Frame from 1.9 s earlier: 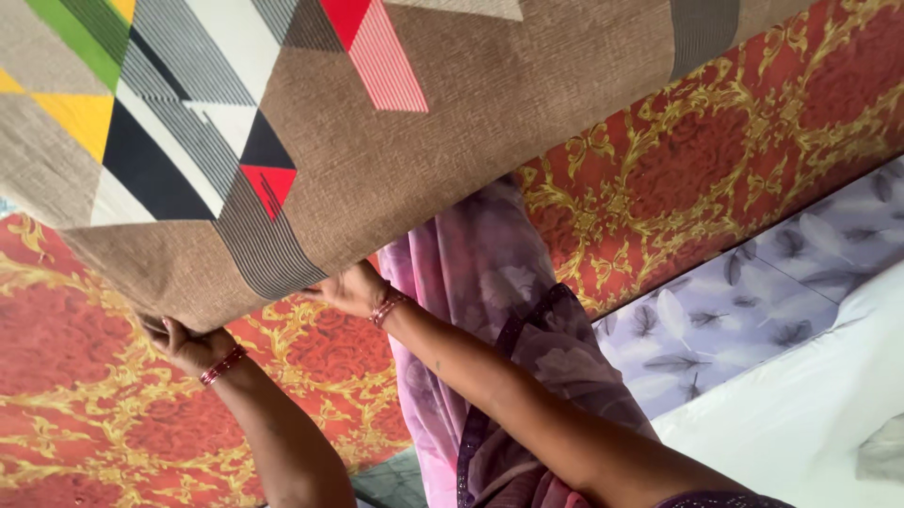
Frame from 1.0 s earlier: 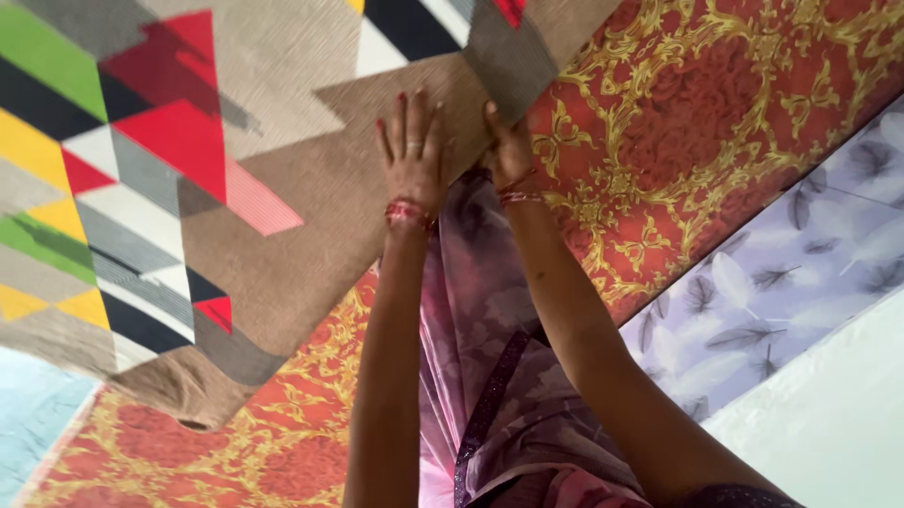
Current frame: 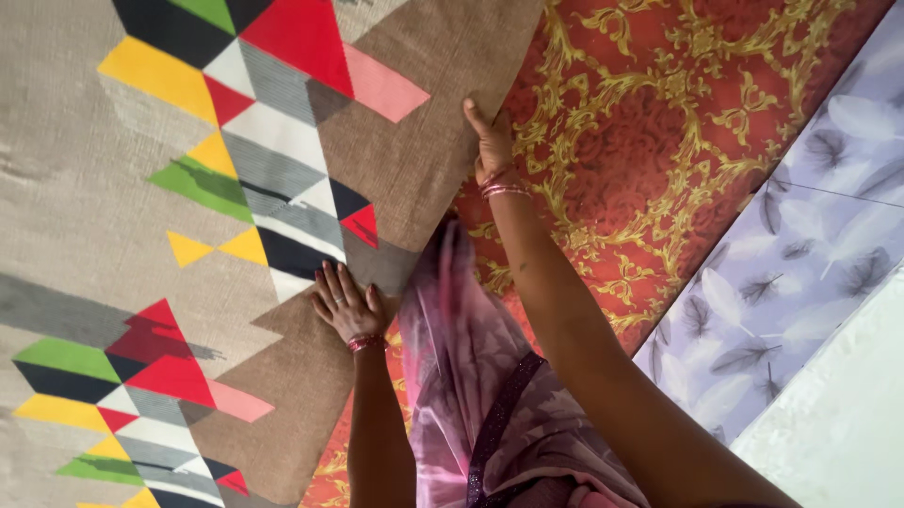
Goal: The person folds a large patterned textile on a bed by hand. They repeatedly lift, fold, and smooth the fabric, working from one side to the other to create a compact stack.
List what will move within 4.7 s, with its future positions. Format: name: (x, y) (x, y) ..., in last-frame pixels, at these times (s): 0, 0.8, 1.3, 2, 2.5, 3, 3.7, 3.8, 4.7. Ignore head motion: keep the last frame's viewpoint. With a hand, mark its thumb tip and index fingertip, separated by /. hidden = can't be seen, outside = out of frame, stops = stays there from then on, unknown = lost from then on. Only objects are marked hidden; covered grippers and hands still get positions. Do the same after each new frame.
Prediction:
brown geometric-patterned bedsheet: (205, 233) (192, 74) outside stops
left hand: (370, 284)/(338, 265) (426, 216)/(393, 182) (460, 164)/(469, 116) (600, 15)/outside outside outside outside outside unknown
right hand: (465, 109)/(477, 101) (493, 55)/(505, 54) (529, 64)/(528, 34) outside outside outside outside unknown

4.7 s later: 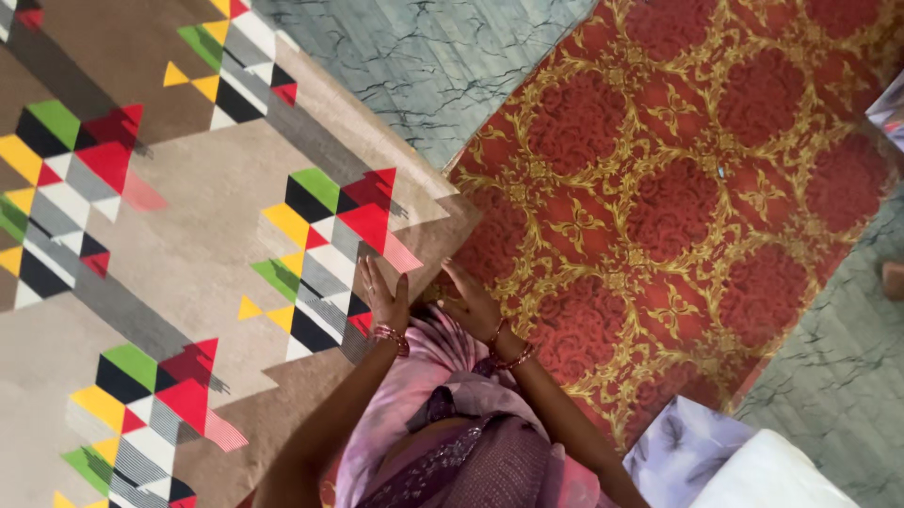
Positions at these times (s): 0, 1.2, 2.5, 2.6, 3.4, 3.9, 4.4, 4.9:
brown geometric-patterned bedsheet: (177, 261) (177, 261) (358, 290) (356, 287) (360, 291) (363, 304) (356, 312) (352, 313)
left hand: (404, 275)/(367, 256) (498, 281)/(462, 290) (455, 264)/(456, 265) (453, 264)/(454, 265) (443, 273)/(442, 276) (429, 294)/(431, 298) (417, 306)/(416, 309) (397, 322)/(397, 324)
right hand: (440, 300)/(447, 259) (505, 207)/(497, 189) (483, 210)/(482, 208) (483, 209)/(479, 207) (483, 215)/(480, 212) (467, 240)/(467, 240) (454, 255)/(454, 253) (433, 283)/(434, 283)

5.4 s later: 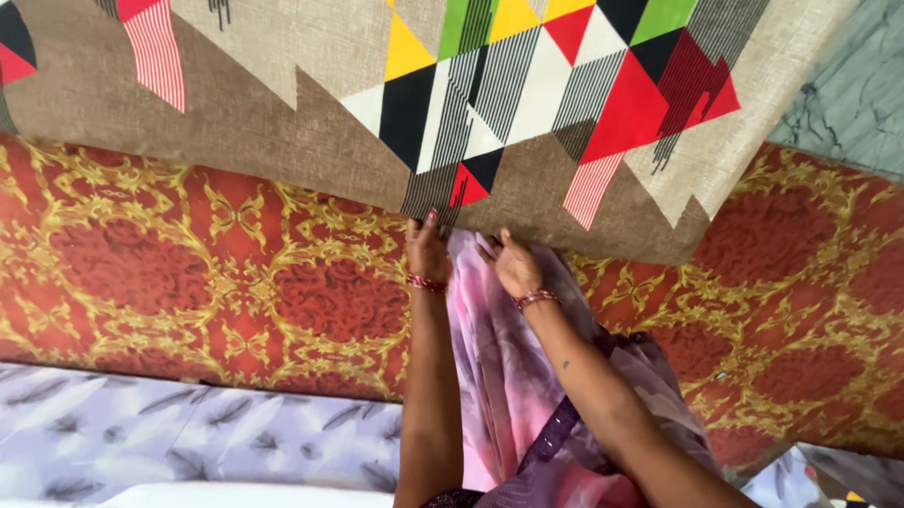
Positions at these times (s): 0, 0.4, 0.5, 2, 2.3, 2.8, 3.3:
brown geometric-patterned bedsheet: (417, 106) (405, 106) (397, 98) (308, 72) (345, 70) (432, 52) (439, 41)
left hand: (434, 217)/(426, 209) (406, 213)/(400, 206) (392, 204)/(387, 199) (347, 202)/(344, 195) (364, 211)/(362, 200) (437, 217)/(439, 214) (447, 224)/(448, 217)
right hand: (507, 234)/(503, 232) (488, 228)/(488, 227) (476, 226)/(475, 225) (488, 226)/(485, 225) (536, 241)/(528, 228) (665, 253)/(654, 258) (674, 241)/(656, 244)

